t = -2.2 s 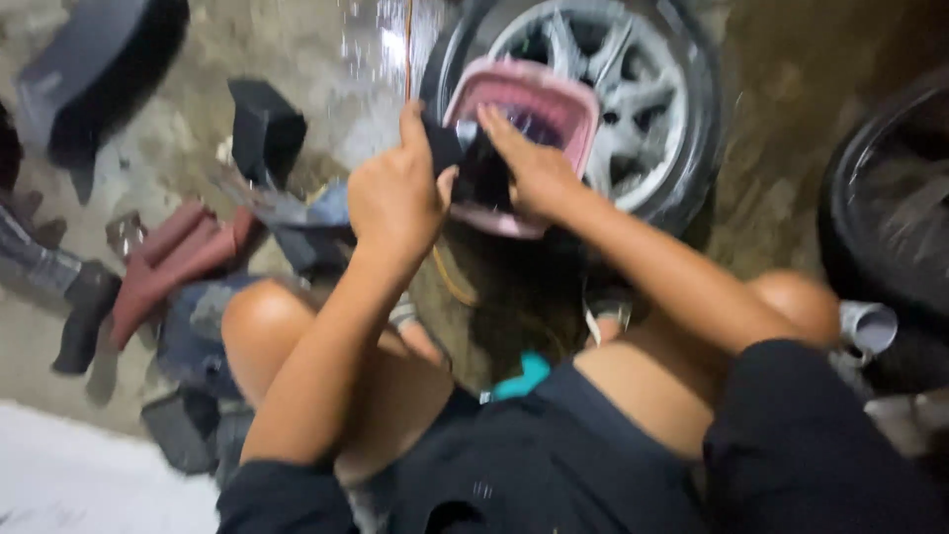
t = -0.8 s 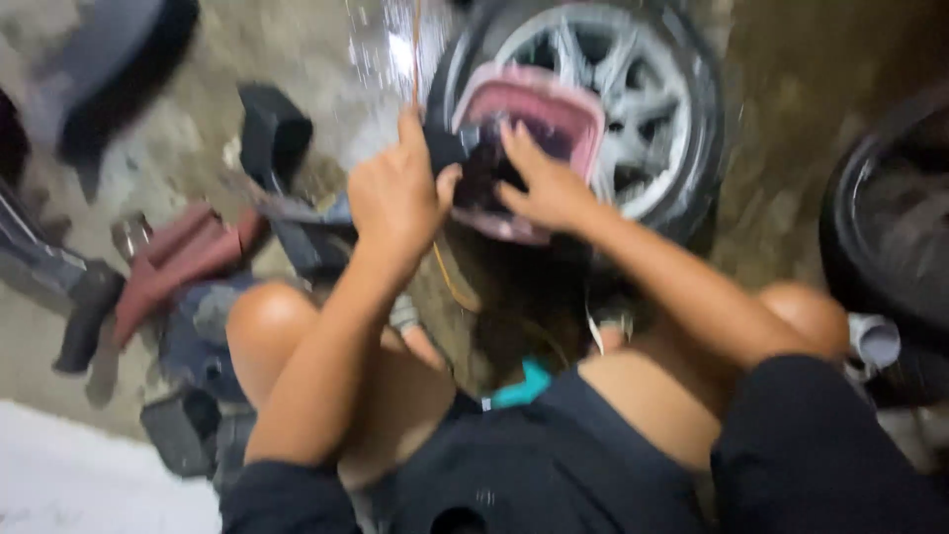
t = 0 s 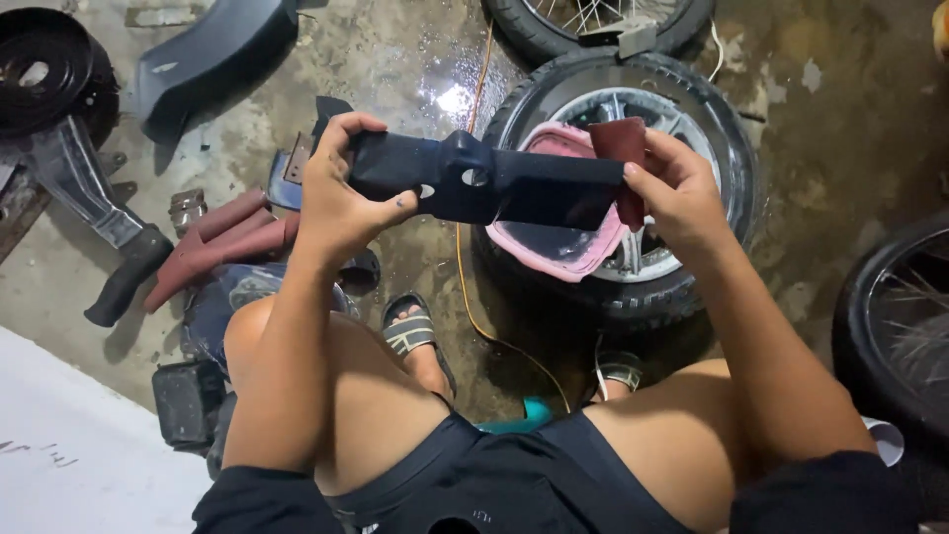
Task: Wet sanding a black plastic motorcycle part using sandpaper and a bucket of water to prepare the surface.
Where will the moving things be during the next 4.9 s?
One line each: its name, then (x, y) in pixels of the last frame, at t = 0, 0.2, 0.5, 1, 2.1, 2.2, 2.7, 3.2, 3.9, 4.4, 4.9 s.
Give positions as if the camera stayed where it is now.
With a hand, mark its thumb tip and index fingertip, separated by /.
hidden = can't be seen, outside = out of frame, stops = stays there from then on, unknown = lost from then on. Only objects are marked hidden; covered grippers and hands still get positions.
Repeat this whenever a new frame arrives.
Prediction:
black plastic motorcycle cover: (474, 181) (480, 177) (476, 177) (476, 179) (493, 200) (498, 198) (512, 196) (518, 198) (516, 196) (521, 198) (524, 199)
folded red-brown sandpaper: (621, 156) (629, 153) (627, 150) (624, 155) (590, 174) (585, 169) (565, 170) (565, 174) (546, 176) stops
left hand: (416, 196)/(384, 130) (411, 194)/(378, 123) (408, 193)/(375, 125) (416, 192)/(385, 123) (469, 202)/(439, 163) (480, 204)/(449, 165) (497, 227)/(468, 165) (500, 226)/(475, 166) (503, 227)/(473, 169) (505, 220)/(471, 167) (507, 223)/(480, 167)
right hand: (626, 169)/(616, 136) (628, 166)/(619, 133) (633, 162)/(623, 135) (618, 160)/(614, 137) (582, 190)/(585, 164) (574, 203)/(577, 169) (569, 225)/(560, 174) (570, 229)/(561, 175) (546, 237)/(538, 180) (551, 237)/(539, 178) (556, 239)/(544, 181)

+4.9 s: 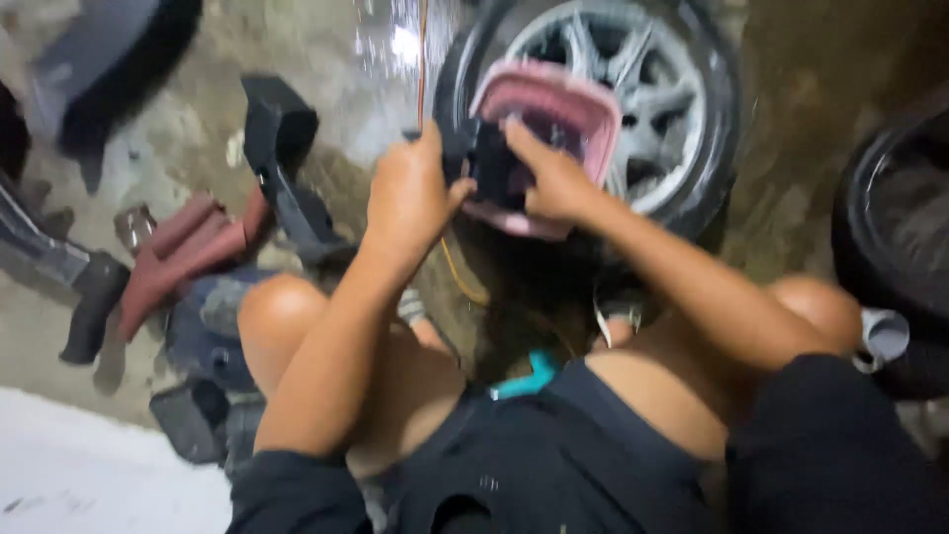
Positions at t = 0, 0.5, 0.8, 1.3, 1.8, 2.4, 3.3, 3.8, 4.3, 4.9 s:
black plastic motorcycle cover: (485, 159) (485, 157) (482, 156) (484, 148) (453, 138) (425, 127) (457, 158) (468, 156) stops
folded red-brown sandpaper: (512, 126) (516, 126) (514, 126) (517, 118) (566, 112) (613, 71) (535, 120) (504, 125) (507, 120) (511, 139)
left hand: (470, 190)/(427, 130) (471, 189)/(428, 126) (470, 190)/(427, 128) (469, 178)/(425, 110) (419, 180)/(378, 90) (369, 181)/(328, 99) (447, 176)/(418, 145) (459, 171)/(429, 154) (460, 174)/(430, 153) (453, 169)/(423, 153)
right hand: (531, 192)/(507, 129) (536, 196)/(507, 131) (535, 199)/(503, 131) (535, 186)/(506, 111) (570, 149)/(549, 80) (585, 99)/(586, 44) (544, 180)/(529, 120) (518, 194)/(496, 131) (533, 213)/(501, 128) (542, 226)/(497, 144)

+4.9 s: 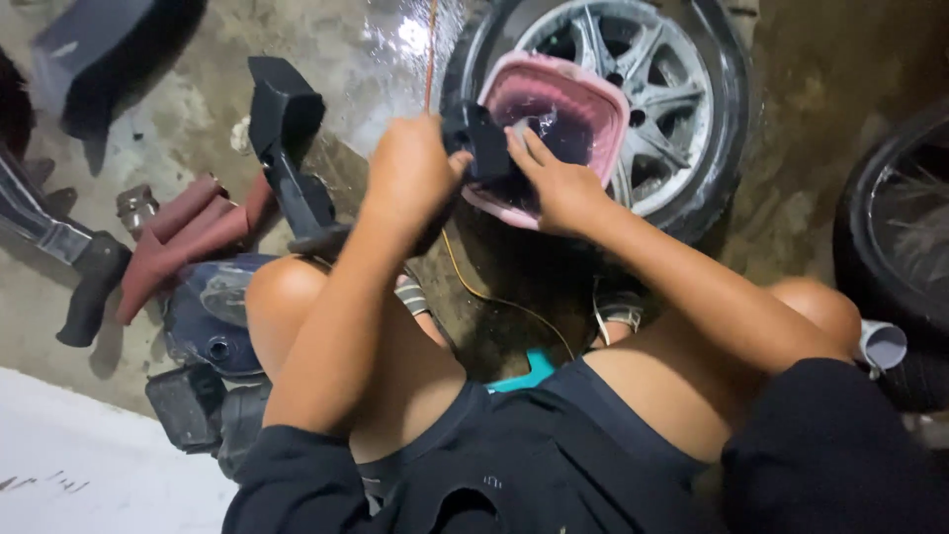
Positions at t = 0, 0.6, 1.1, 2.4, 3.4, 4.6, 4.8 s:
folded red-brown sandpaper: (523, 133) (523, 123) (520, 121) (518, 118) (529, 120) (526, 126) (541, 122)
right hand: (550, 222)/(509, 138) (532, 209)/(513, 125) (538, 201)/(508, 115) (548, 195)/(504, 111) (542, 193)/(515, 111) (534, 206)/(511, 114) (550, 197)/(526, 108)

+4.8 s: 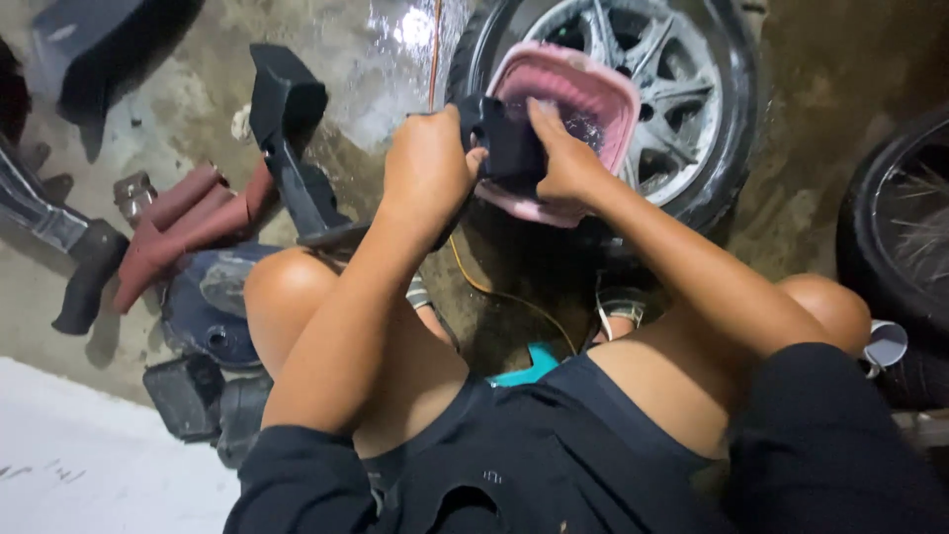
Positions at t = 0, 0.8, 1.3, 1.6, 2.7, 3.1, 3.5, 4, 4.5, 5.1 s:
black plastic motorcycle cover: (500, 141) (498, 139) (500, 140) (503, 141) (481, 135) (475, 125) (476, 124) (483, 148) (493, 140) (498, 136)
folded red-brown sandpaper: (546, 111) (547, 113) (549, 114) (546, 114) (571, 114) (667, 44) (677, 41) (540, 114) (534, 109) (525, 101)
left hand: (483, 154)/(450, 142) (480, 153)/(450, 139) (479, 158)/(450, 130) (481, 159)/(451, 128) (468, 153)/(441, 90) (418, 154)/(389, 91) (418, 144)/(380, 77) (453, 152)/(434, 118) (479, 129)/(433, 126) (493, 133)/(437, 119)
right hand: (554, 189)/(530, 97) (558, 180)/(540, 95) (544, 190)/(535, 102) (546, 183)/(539, 103) (567, 141)/(560, 91) (644, 79)/(660, 7) (639, 88)/outside (539, 179)/(527, 119) (532, 199)/(522, 108) (520, 187)/(510, 97)

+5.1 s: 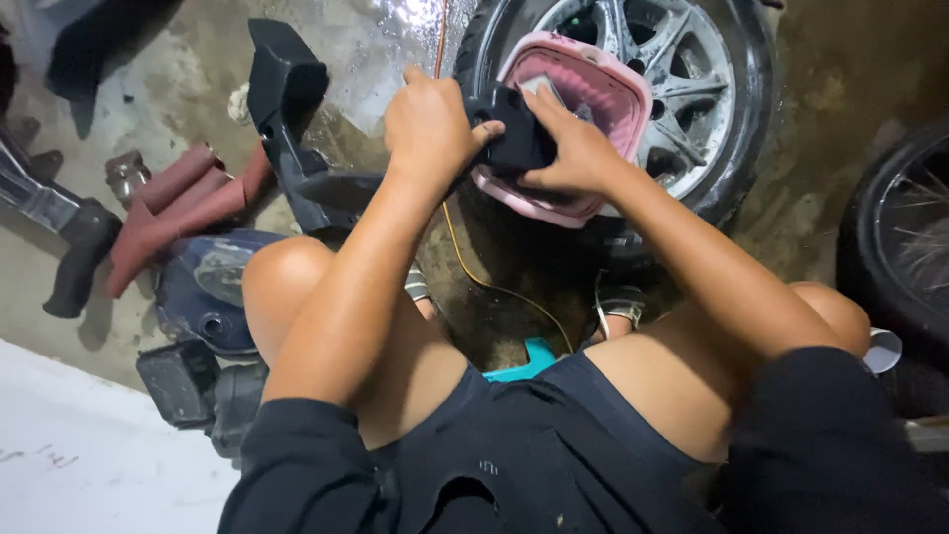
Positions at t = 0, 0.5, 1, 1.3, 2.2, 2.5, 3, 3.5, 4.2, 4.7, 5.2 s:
black plastic motorcycle cover: (507, 129) (511, 134) (513, 136) (510, 134) (514, 133) (513, 135) (510, 135) (497, 135) (473, 142) (479, 140) (484, 145)
folded red-brown sandpaper: (537, 93) (543, 101) (538, 101) (545, 104) (552, 100) (554, 102) hidden hidden (655, 89) (667, 72) (682, 69)
left hand: (502, 126)/(445, 109) (501, 129)/(443, 112) (498, 130)/(444, 109) (495, 137)/(444, 114) (500, 130)/(446, 111) (501, 132)/(445, 112) (499, 129)/(441, 112) (468, 137)/(434, 95) (415, 147)/(397, 89) (426, 141)/(410, 91) (429, 140)/(419, 102)
right hand: (527, 183)/(522, 88) (541, 192)/(531, 97) (531, 200)/(526, 100) (501, 185)/(524, 105) (504, 184)/(519, 96) (503, 187)/(533, 98) (520, 167)/(549, 105) (553, 150)/(563, 94) (614, 117)/(625, 49) (629, 94)/(642, 31) (653, 90)/(653, 36)

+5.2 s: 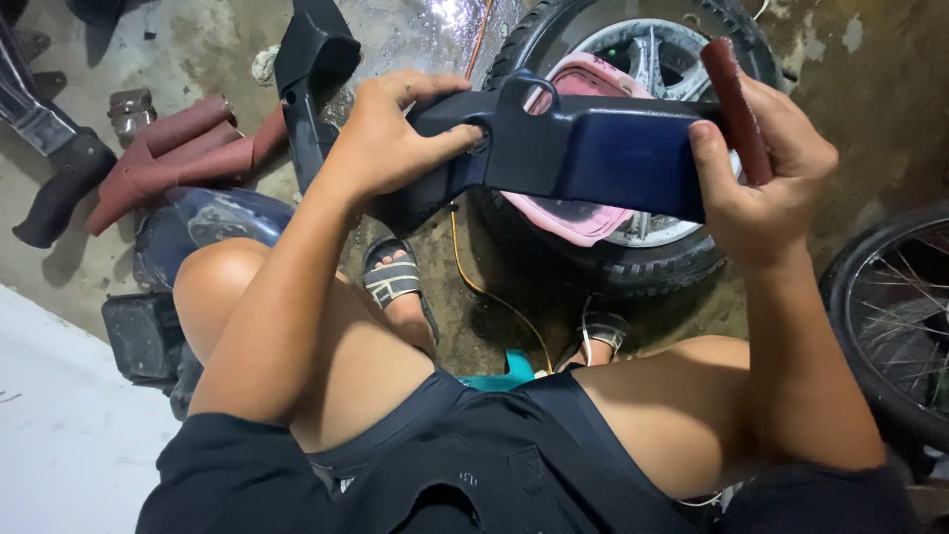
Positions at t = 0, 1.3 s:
black plastic motorcycle cover: (529, 147) (531, 121)
folded red-brown sandpaper: (737, 110) (700, 103)
left hand: (475, 132)/(470, 94) (472, 117)/(467, 57)
right hand: (705, 124)/(716, 74) (680, 121)/(688, 69)

